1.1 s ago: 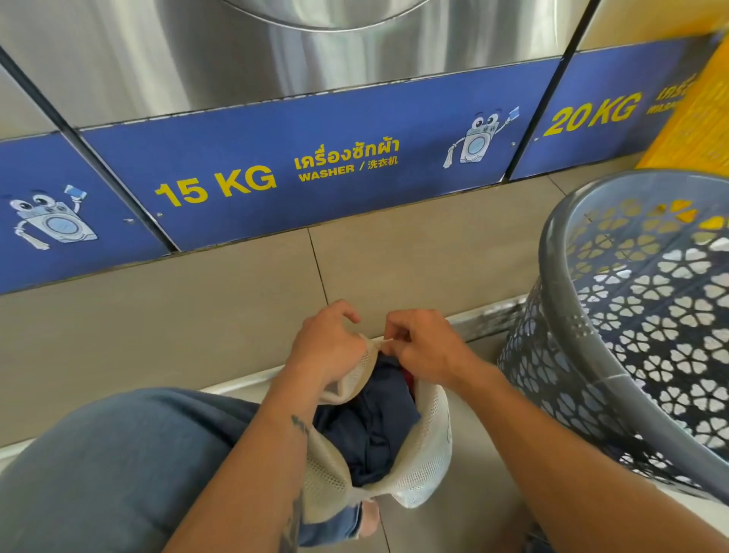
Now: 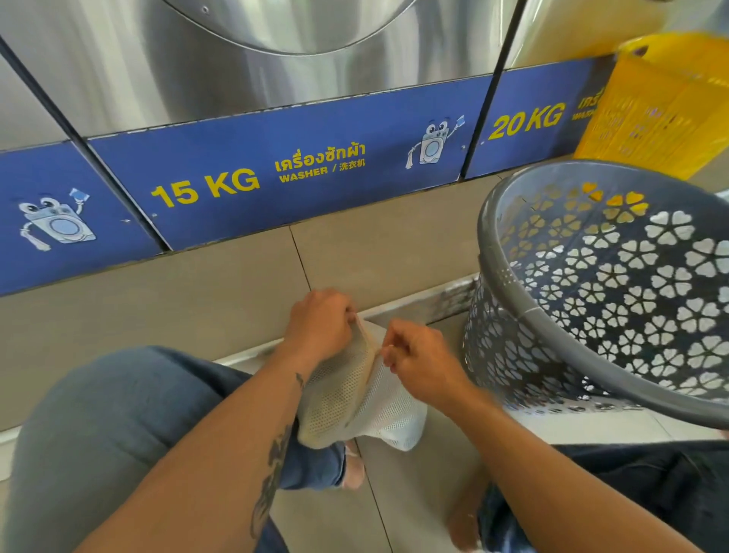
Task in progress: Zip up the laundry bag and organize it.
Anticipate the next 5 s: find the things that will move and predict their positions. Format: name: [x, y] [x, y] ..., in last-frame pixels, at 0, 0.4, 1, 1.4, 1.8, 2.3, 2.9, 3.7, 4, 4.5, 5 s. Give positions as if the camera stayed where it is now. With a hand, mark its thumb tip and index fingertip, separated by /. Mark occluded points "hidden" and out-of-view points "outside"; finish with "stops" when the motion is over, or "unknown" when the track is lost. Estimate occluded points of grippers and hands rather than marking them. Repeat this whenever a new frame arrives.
white mesh laundry bag with clothes: [362, 390] [353, 382] [357, 377] [356, 377] [357, 377] [354, 377] [354, 377] [354, 376] [355, 377] [370, 373] [355, 378]
left hand: [346, 314]/[353, 321] [327, 313]/[324, 313] [350, 389]/[356, 398] [345, 376]/[346, 380] [350, 372]/[344, 386] [332, 364]/[331, 380] [331, 372]/[332, 378] [324, 366]/[328, 373] [332, 363]/[334, 373] [350, 344]/[355, 351] [308, 362]/[316, 367]
right hand: [393, 354]/[390, 360] [372, 386]/[360, 389] [356, 408]/[354, 404] [347, 422]/[343, 417] [341, 412]/[337, 412] [337, 437]/[323, 436] [333, 421]/[325, 394] [334, 433]/[340, 421] [328, 419]/[328, 432] [343, 412]/[339, 408] [318, 435]/[327, 448]

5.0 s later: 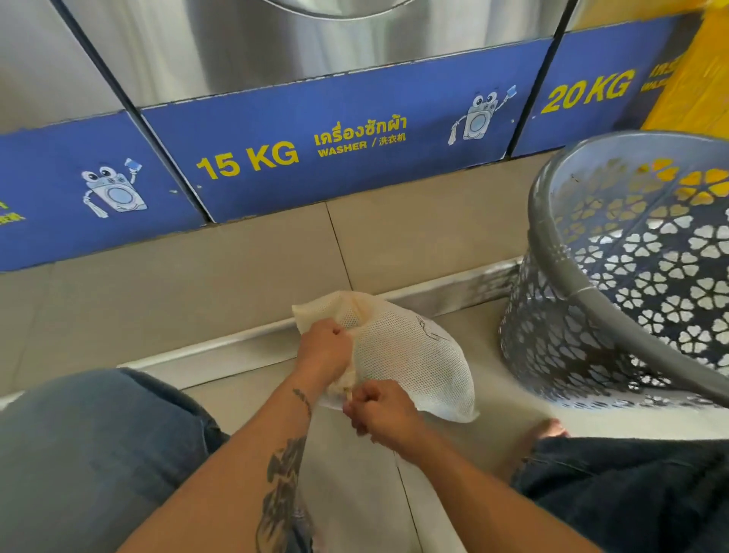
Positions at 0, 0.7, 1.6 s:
white mesh laundry bag with clothes: [387, 353] [364, 412] [322, 234]
left hand: [341, 335]/[348, 340] [354, 395]/[297, 359] [318, 235]/[280, 198]
right hand: [349, 406]/[357, 418] [379, 405]/[404, 359] [340, 221]/[355, 186]

